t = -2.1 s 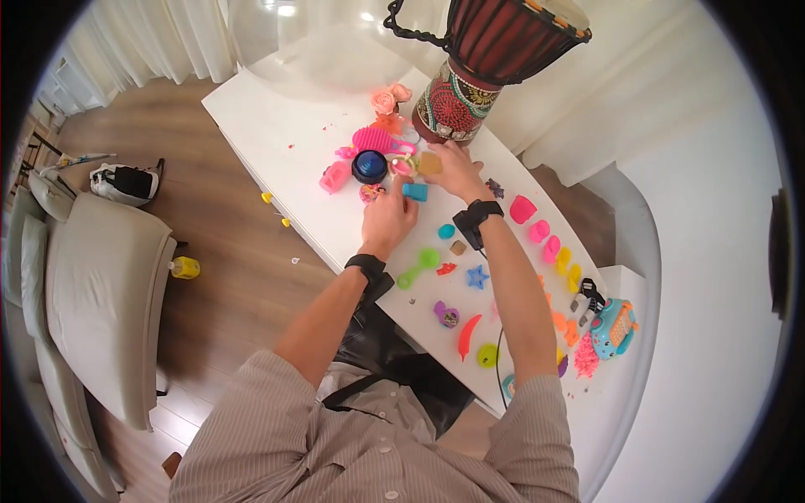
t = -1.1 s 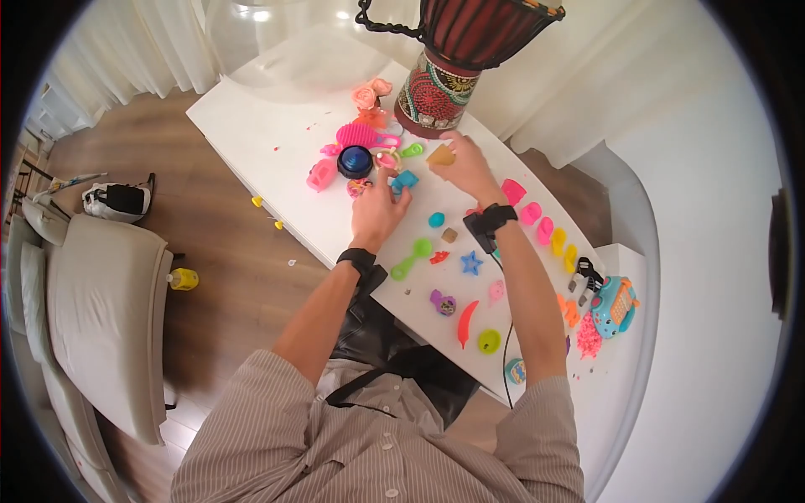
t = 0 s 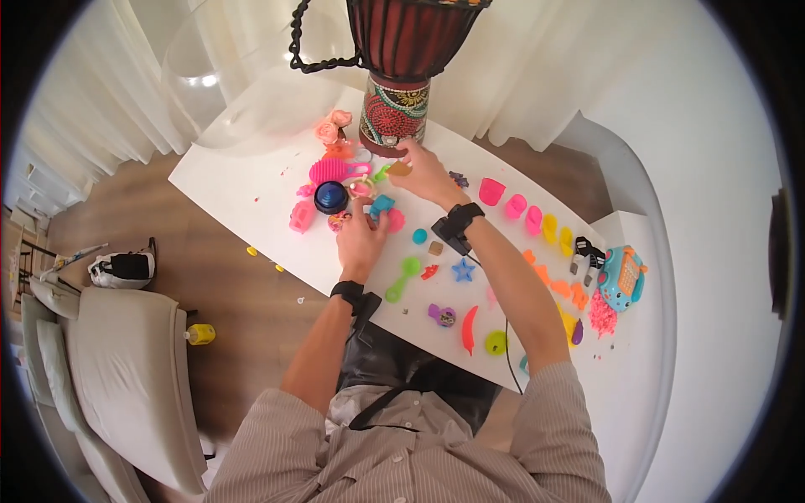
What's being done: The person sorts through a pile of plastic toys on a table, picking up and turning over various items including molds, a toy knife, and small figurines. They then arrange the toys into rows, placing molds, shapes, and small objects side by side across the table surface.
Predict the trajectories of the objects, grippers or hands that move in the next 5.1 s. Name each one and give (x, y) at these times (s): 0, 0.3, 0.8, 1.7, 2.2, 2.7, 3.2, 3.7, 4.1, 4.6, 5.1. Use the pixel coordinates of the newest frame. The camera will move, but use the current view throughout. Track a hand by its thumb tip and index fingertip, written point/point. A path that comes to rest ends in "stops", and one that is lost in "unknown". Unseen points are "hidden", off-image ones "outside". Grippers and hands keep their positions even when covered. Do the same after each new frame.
tan square biscuit toy: (399, 169) (421, 165) (422, 176) stops
blue cup-shaped mold: (382, 205) (382, 205) (382, 205) (375, 201) (375, 202) (387, 200) (402, 195) (466, 188) (424, 207) stops
left hand: (385, 215)/(371, 205) (386, 214)/(372, 206) (386, 216)/(372, 205) (381, 212)/(366, 201) (379, 212)/(364, 199) (388, 214)/(376, 201) (390, 212)/(379, 199) (391, 219)/(386, 208) (388, 215)/(382, 213) (386, 211)/(379, 225) (383, 213)/(379, 217)
right hand: (392, 177)/(401, 148) (417, 175)/(420, 150) (432, 187)/(426, 165) (398, 227)/(400, 211) (410, 220)/(415, 203) (404, 210)/(392, 190) (413, 202)/(412, 186) (470, 198)/(474, 187) (428, 217)/(437, 201) (392, 177)/(385, 168) (410, 179)/(409, 173)

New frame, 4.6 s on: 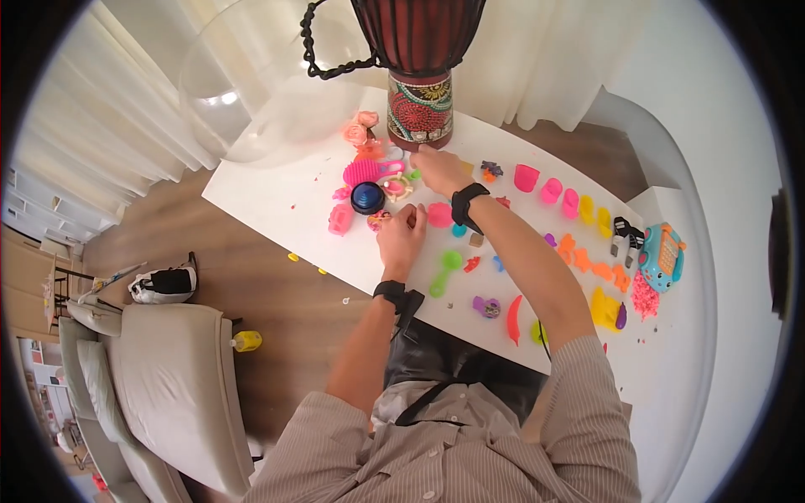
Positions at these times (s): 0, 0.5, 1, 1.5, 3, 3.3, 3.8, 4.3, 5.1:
green toy spoon: (413, 175) (419, 169) (514, 178) (567, 241) (414, 273) stops
cream wheel toy: (396, 187) (396, 187) (399, 189) (405, 191) (401, 204) (401, 202) stops
dark blue ball in black ring: (367, 197) (367, 197) (367, 197) (367, 197) (367, 197) (367, 197) (364, 198) (397, 238) (400, 244)
left hand: (423, 207)/(418, 221) (420, 209)/(416, 213) (414, 213)/(410, 195) (411, 213)/(406, 193) (360, 207)/(357, 199) (340, 204)/(339, 198) (342, 202)/(335, 189) (345, 205)/(343, 194) (322, 192)/(329, 195)
right hand: (425, 172)/(417, 164) (443, 173)/(442, 167) (540, 183)/(538, 180) (581, 252)/(577, 246) (415, 208)/(406, 191) (403, 197)/(394, 180) (371, 214)/(364, 185) (400, 256)/(399, 225) (358, 238)/(358, 223)

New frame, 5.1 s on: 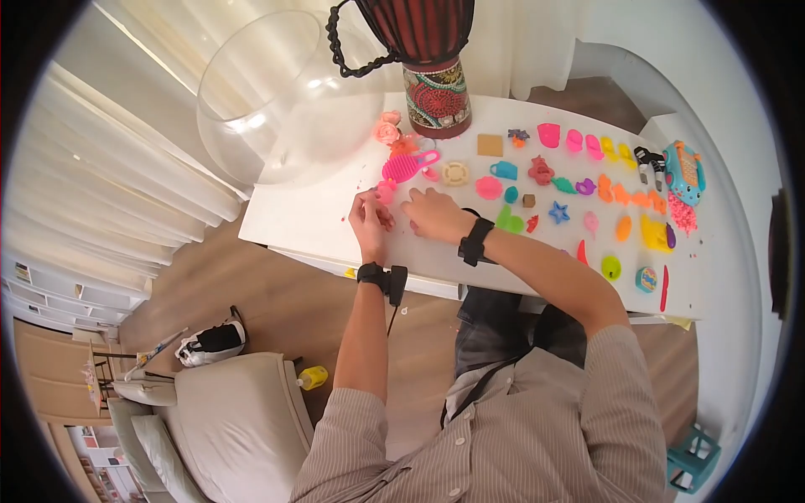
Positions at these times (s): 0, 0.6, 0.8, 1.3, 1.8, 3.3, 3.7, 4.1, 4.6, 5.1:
pink hairbrush: (406, 166) (388, 168) (379, 172) (368, 171) stops
pink boxy toy: hidden (389, 195) (387, 196) (381, 192) (383, 192) (392, 196) (402, 198) (427, 193) (435, 179) (437, 176)
round multicolored pink toy: hidden hidden hidden hidden (434, 163) (444, 149) stops
small pink and white toy: (430, 174) (430, 174) (430, 174) (430, 174) (430, 174) (430, 174) (430, 174) (430, 174) (430, 174) (388, 175)
left hand: (374, 192)/(380, 194) (384, 188)/(373, 212) (383, 188)/(374, 211) (377, 187)/(385, 204) (385, 198)/(379, 211) (386, 201)/(385, 212) (390, 197)/(385, 209) stops
right hand: (419, 229)/(415, 215) (411, 187)/(411, 181) (401, 187)/(401, 179) (394, 181)/(389, 175) (436, 163)/(428, 157) (412, 193)/(393, 177) (413, 210)/(394, 183) (444, 200)/(426, 173) (438, 185)/(437, 177) (399, 177)/(395, 169)

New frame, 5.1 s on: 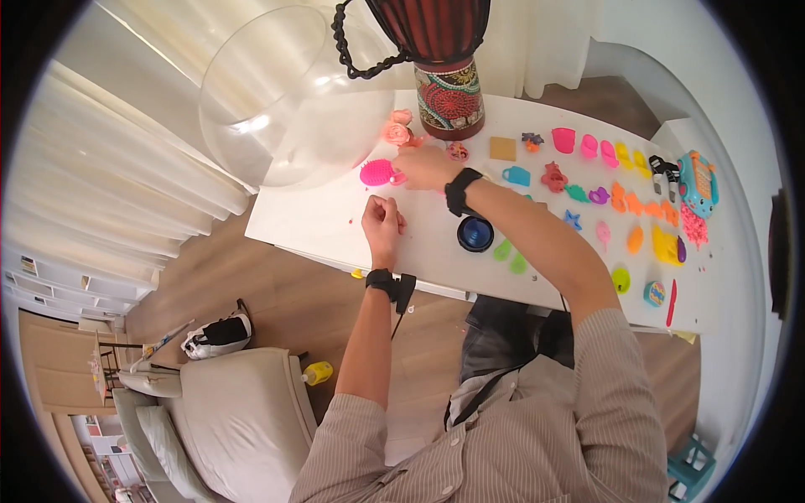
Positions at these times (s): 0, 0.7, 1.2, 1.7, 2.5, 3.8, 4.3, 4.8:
pink hairbrush: (380, 172) (380, 172) (379, 171) (381, 180) (444, 157) (698, 277) (697, 274) (586, 167)
small pink and white toy: (398, 177) (417, 221) stops
bright pink figurine: hidden hidden hidden hidden (379, 202) (374, 192) (384, 191) (401, 193)
right hand: (408, 180)/(405, 172) (432, 221)/(432, 217) (402, 170)/(398, 166) (412, 187)/(411, 178) (461, 164)/(461, 161) (695, 293)/(692, 290) (693, 291)/(692, 285) (605, 210)/(601, 189)

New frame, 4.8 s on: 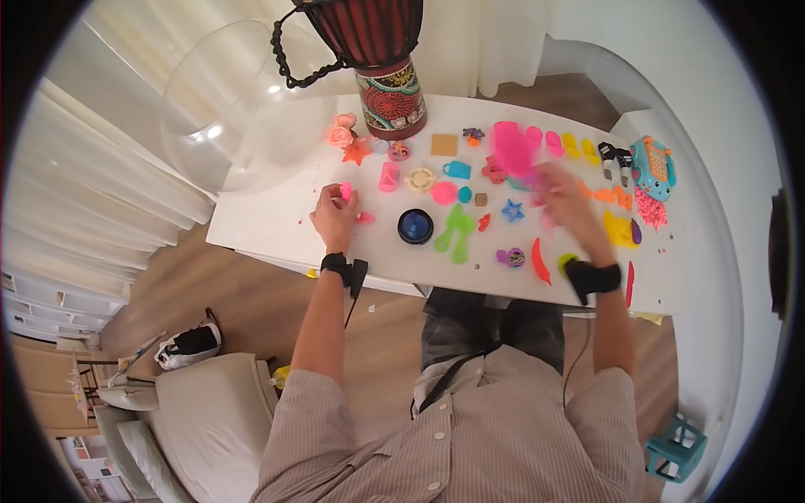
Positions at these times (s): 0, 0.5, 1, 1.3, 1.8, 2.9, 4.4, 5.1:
pink hairbrush: (514, 153) (370, 245) (352, 232) (339, 184) stops
bright pink figurine: (346, 192) (339, 191) (316, 172) (305, 197) (318, 205) (428, 137) (468, 136) (468, 136)
left hand: (356, 194)/(342, 190) (349, 191)/(335, 188) (321, 174)/(320, 173) (313, 199)/(310, 193) (331, 205)/(319, 195) (431, 148)/(438, 129) (337, 147)/(344, 144) (317, 196)/(322, 205)
right hand: (540, 194)/(535, 174) (402, 257)/(397, 248) (383, 250)/(378, 235) (354, 181)/(356, 178) (384, 169)/(381, 161) (654, 226)/(650, 217) (681, 237)/(673, 238) (677, 235)/(667, 243)

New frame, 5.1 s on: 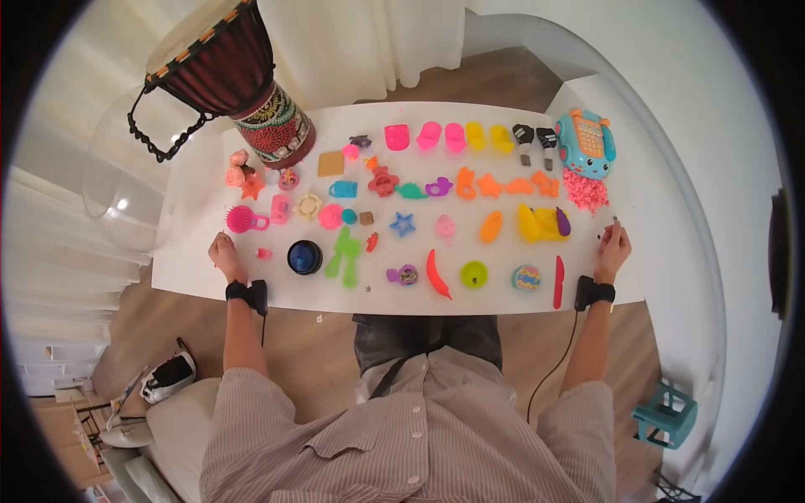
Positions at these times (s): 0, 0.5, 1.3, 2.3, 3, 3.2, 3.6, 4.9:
green toy spoon: (338, 253) (338, 253) (338, 253) (361, 245) (387, 245) (408, 248) (404, 237) (404, 235)
green toy spoon: (351, 262) (351, 262) (351, 262) (366, 265) (387, 261) (406, 261) (400, 252) (398, 254)
dark blue ball in black ring: (304, 257) (304, 257) (304, 257) (338, 244) (360, 240) (379, 236) stops
pink boxy toy: (279, 209) (279, 209) (279, 209) (279, 209) (279, 209) (279, 209) (279, 209) (297, 207)
red toy knife: (558, 282) (558, 282) (558, 282) hidden (505, 255) (508, 239) (479, 231) (463, 232)
round blue patterned tin: (527, 278) (527, 278) (527, 278) (480, 239) (472, 235) (470, 235) (438, 225) (426, 218)
lime green round toy: (473, 274) (473, 274) (473, 274) (473, 274) (473, 274) (471, 274) hidden (481, 294)
purple round toy with tab: (404, 275) (404, 275) (404, 275) (404, 275) (412, 271) (428, 269) (424, 248) (430, 248)
blue star mold: (401, 224) (401, 224) (401, 224) (401, 224) (407, 222) (424, 220) (410, 206) (407, 203)
pale pink small mold: (444, 228) (444, 228) (444, 228) (444, 228) (444, 228) (444, 225) (432, 201) (428, 198)
small red mold: (371, 241) (371, 241) (371, 241) (375, 241) (398, 236) (418, 237) hidden (418, 236)
yellow toy banana: (527, 224) (527, 224) (527, 224) (510, 220) (510, 232) (510, 232) (510, 232) (489, 209)
purple toy eggplant: (562, 221) (562, 221) (562, 221) (553, 197) (552, 203) (552, 203) (552, 203) (535, 192)
left hand: (223, 238)/(227, 247) (224, 241)/(230, 247) (253, 254)/(260, 249) (363, 253)/(343, 222) (401, 282)/(396, 232) (415, 281)/(413, 230) (389, 280)/(373, 223) (311, 209)/(296, 189)
right hand: (619, 219)/(606, 230) (618, 221)/(606, 230) (568, 266)/(581, 244) (489, 220)/(513, 203) (483, 295)/(507, 234) (453, 296)/(471, 232) (416, 272)/(432, 217) (498, 221)/(521, 185)

